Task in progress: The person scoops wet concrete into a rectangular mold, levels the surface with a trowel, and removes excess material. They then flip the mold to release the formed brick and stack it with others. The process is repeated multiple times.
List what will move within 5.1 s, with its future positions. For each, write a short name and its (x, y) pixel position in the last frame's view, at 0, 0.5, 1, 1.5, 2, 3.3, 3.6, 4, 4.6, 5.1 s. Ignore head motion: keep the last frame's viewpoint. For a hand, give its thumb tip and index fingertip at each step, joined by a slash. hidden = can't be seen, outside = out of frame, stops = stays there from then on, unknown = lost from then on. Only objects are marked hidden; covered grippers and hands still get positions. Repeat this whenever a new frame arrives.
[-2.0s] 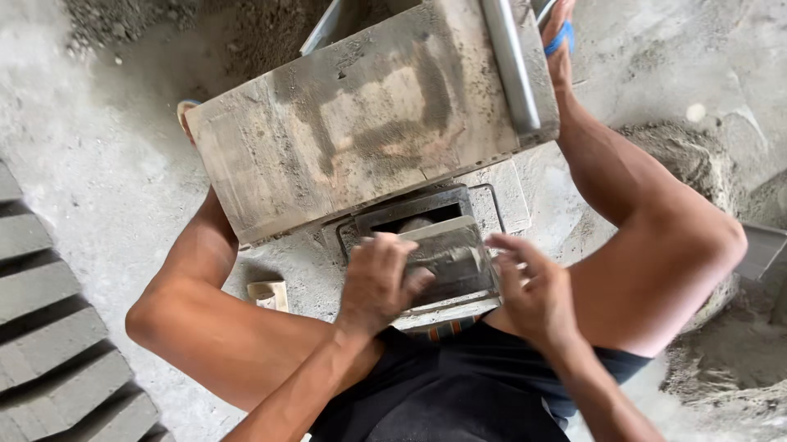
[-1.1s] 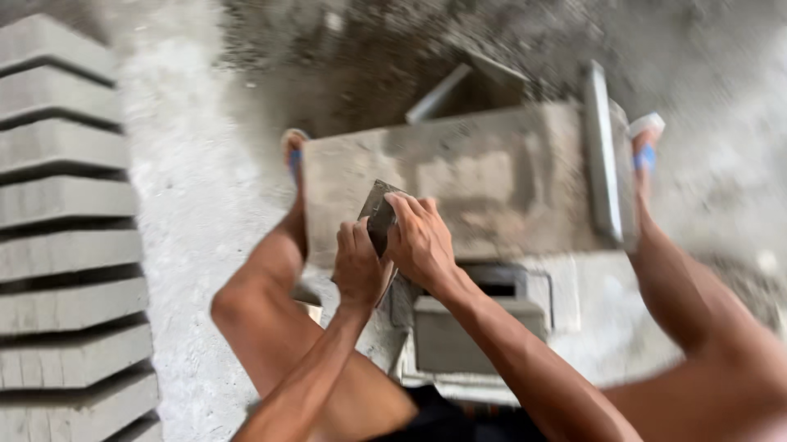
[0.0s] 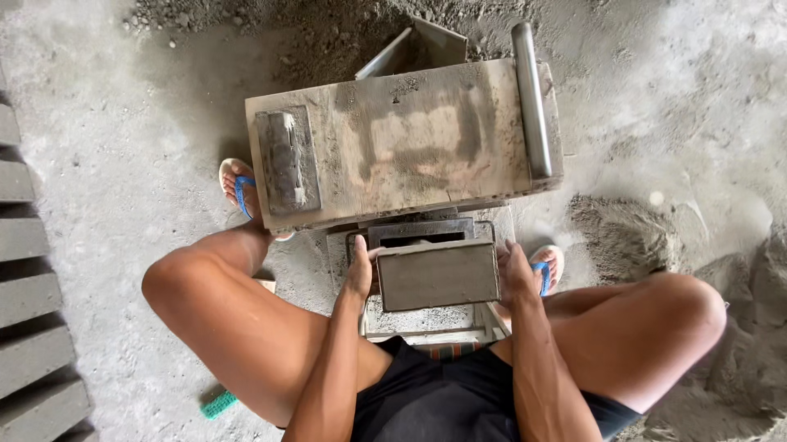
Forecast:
fresh concrete brick: (438, 276) (451, 237) hidden hidden hidden outside outside outside outside outside
left hand: (359, 236)/(385, 251) (338, 196)/(377, 208) unknown
right hand: (518, 245)/(496, 249) (518, 222)/(502, 218) unknown

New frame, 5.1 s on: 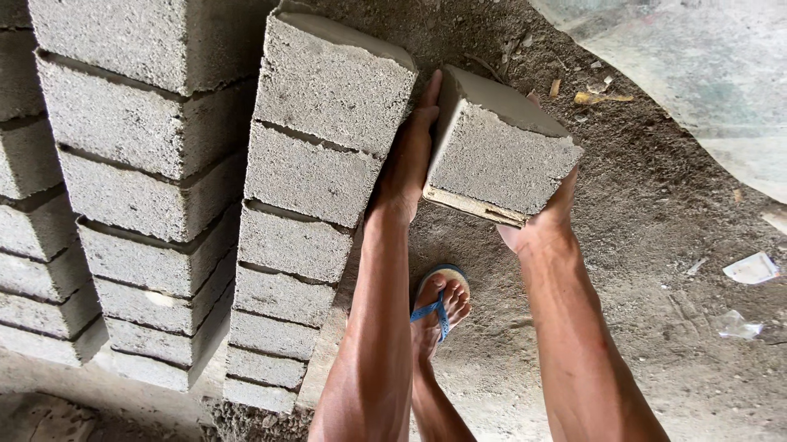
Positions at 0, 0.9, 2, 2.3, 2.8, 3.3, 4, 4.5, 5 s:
fresh concrete brick: (502, 147) (480, 226) (480, 226) hidden hidden hidden hidden hidden hidden
black rectangular base plate: (475, 207) outside hidden hidden outside outside outside outside outside
left hand: (436, 116)/(439, 77) outside/(386, 401) unknown
right hand: (554, 119)/(496, 111) (458, 410)/(458, 421) unknown

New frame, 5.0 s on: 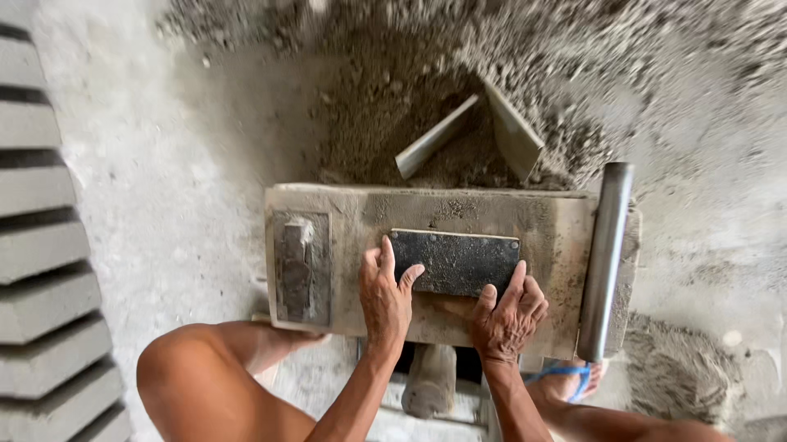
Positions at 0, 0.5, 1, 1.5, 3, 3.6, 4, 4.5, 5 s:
metal brick mold with handles: (437, 374) (437, 374) (437, 374) (442, 357) (471, 257) stops
flat rectangular scraper: (437, 136) (437, 136) (437, 136) (437, 136) (437, 136) (386, 110) (364, 143) (408, 127) (408, 89)
flat rectangular scraper: (513, 129) (513, 129) (513, 129) (513, 129) (513, 129) (520, 117) (516, 137) (485, 121) (516, 94)
left hand: (424, 270)/(388, 244) (399, 280)/(396, 280) (375, 359)/(383, 356) (363, 334)/(365, 341) (381, 151)/(382, 148) (368, 128)/(369, 126) (360, 159)/(346, 171) (407, 156)/(405, 160) (407, 126)/(405, 120)
right hand: (490, 293)/(523, 267) (539, 291)/(536, 301) (519, 389)/(533, 392) (520, 357)/(519, 357) (579, 166)/(581, 154) (541, 129)/(540, 121) (526, 143)/(541, 158) (483, 137)/(482, 157) (515, 113)/(502, 134)

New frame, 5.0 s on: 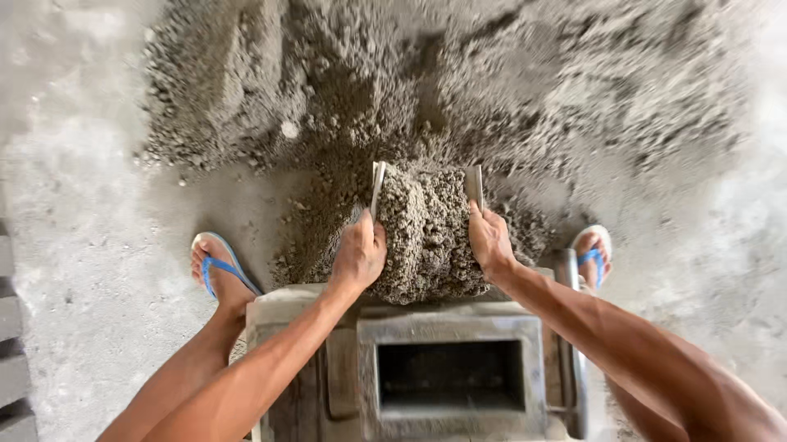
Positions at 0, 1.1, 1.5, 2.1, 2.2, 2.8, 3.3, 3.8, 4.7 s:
flat rectangular scraper: (376, 196) (441, 256) (444, 338) (387, 188) (386, 195) (377, 197) (331, 262) (380, 288) (419, 270)
flat rectangular scraper: (475, 194) (465, 293) (475, 366) (419, 247) (406, 262) (471, 269) (416, 262) (471, 271) (503, 313)
left hand: (379, 231)/(375, 223) (413, 326)/(413, 311) (405, 390)/(418, 381) (368, 209)/(370, 201) (366, 211)/(368, 205) (357, 220)/(358, 218) (319, 313)/(308, 286) (388, 392)/(368, 358) (381, 363)/(399, 324)
right hand: (476, 210)/(466, 227) (527, 400)/(490, 373) (535, 414)/(536, 419) (434, 235)/(434, 236) (421, 251)/(425, 253) (475, 252)/(483, 263) (454, 292)/(462, 299) (503, 383)/(472, 349) (563, 393)/(533, 391)

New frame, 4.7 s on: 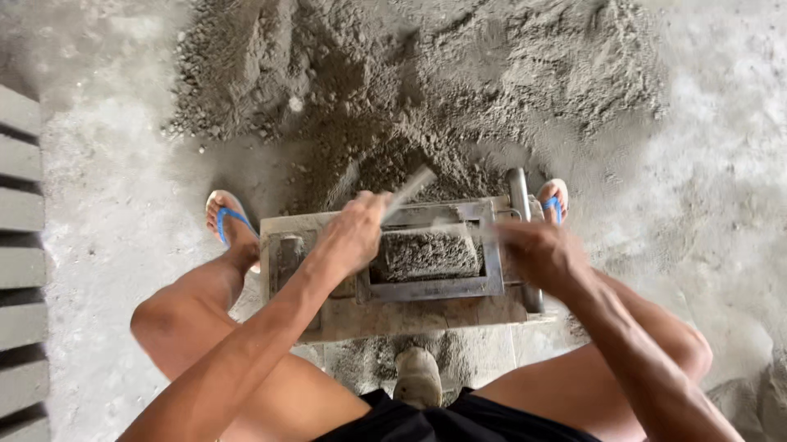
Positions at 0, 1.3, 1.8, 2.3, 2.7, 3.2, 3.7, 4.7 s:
flat rectangular scraper: (403, 196) (322, 217) (343, 165) (376, 153) stops
flat rectangular scraper: (473, 233) (571, 236) (483, 145) (425, 141) stops
wooden tamping block: (243, 399) (243, 399) (243, 399) (243, 399) (243, 399) (243, 399) (229, 423) (453, 250)
left hand: (373, 234)/(387, 209) (319, 255)/(311, 226) (342, 150)/(338, 141) (327, 235)/(328, 242) (322, 241)/(327, 250) (175, 318)/(184, 320) (260, 406)/(242, 400) (492, 278)/(457, 236)
right hand: (511, 246)/(490, 250) (576, 263)/(584, 284) (485, 148)/(489, 147) (522, 243)/(523, 238) (532, 248)/(527, 253) (188, 281)/(212, 285) (217, 385)/(238, 382) (525, 242)/(534, 237)

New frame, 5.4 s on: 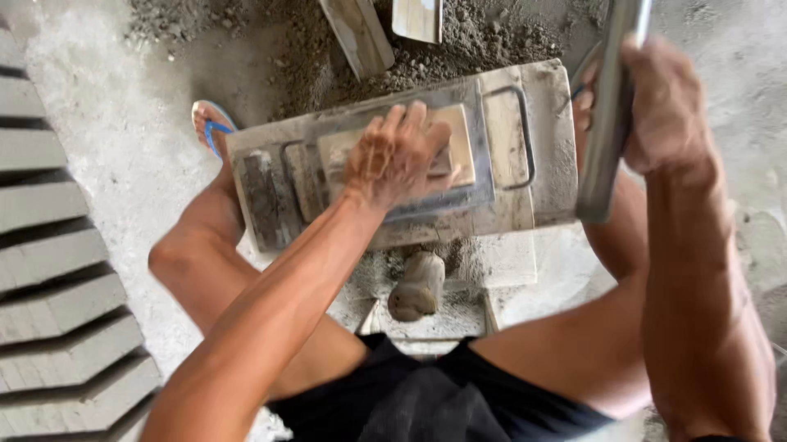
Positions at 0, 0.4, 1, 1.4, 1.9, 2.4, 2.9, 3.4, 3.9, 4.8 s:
wooden tamping block: (396, 153) (360, 169) (384, 160) stops
steel pipe: (612, 104) (424, 201) (408, 221) (438, 153) (407, 187) (410, 222) (412, 221) (401, 211) (487, 209) (479, 132)
left hand: (451, 162)/(429, 139) (367, 212)/(333, 123) (363, 213)/(345, 137) (360, 214)/(343, 138) (358, 212)/(343, 136) (356, 216)/(338, 138) (353, 216)/(338, 135) (358, 216)/(339, 137) (419, 197)/(402, 143) (414, 185)/(402, 145)
right hand: (639, 39)/(591, 82) (399, 164)/(418, 187) (401, 186)/(405, 215) (395, 183)/(404, 200) (391, 205)/(418, 184) (384, 195)/(393, 218) (392, 189)/(397, 209) (381, 181)/(388, 207) (474, 170)/(475, 204) (441, 167)/(439, 149)

